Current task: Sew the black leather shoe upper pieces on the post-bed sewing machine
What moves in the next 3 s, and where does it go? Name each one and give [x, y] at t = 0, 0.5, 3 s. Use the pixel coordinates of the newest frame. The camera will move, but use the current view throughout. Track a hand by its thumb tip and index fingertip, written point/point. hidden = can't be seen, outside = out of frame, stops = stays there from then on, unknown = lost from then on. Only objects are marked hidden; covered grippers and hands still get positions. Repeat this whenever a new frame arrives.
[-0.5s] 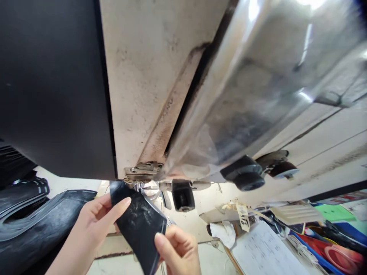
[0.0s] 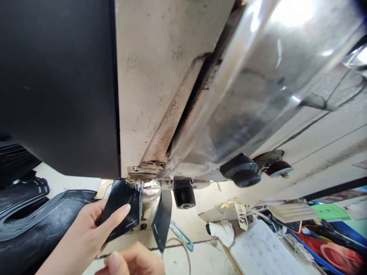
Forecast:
black leather shoe upper: [125, 210] [126, 193] hidden
black leather shoe upper: [43, 228] [43, 228] [131, 238]
left hand: [133, 208]/[117, 232] [136, 186]/[125, 197] [137, 195]/[137, 194]

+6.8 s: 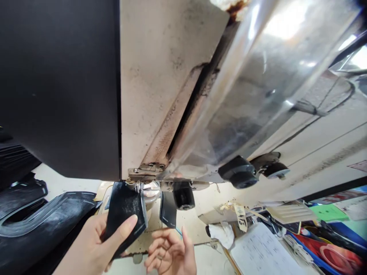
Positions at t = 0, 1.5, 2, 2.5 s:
black leather shoe upper: [126, 214] hidden [118, 188] [118, 188]

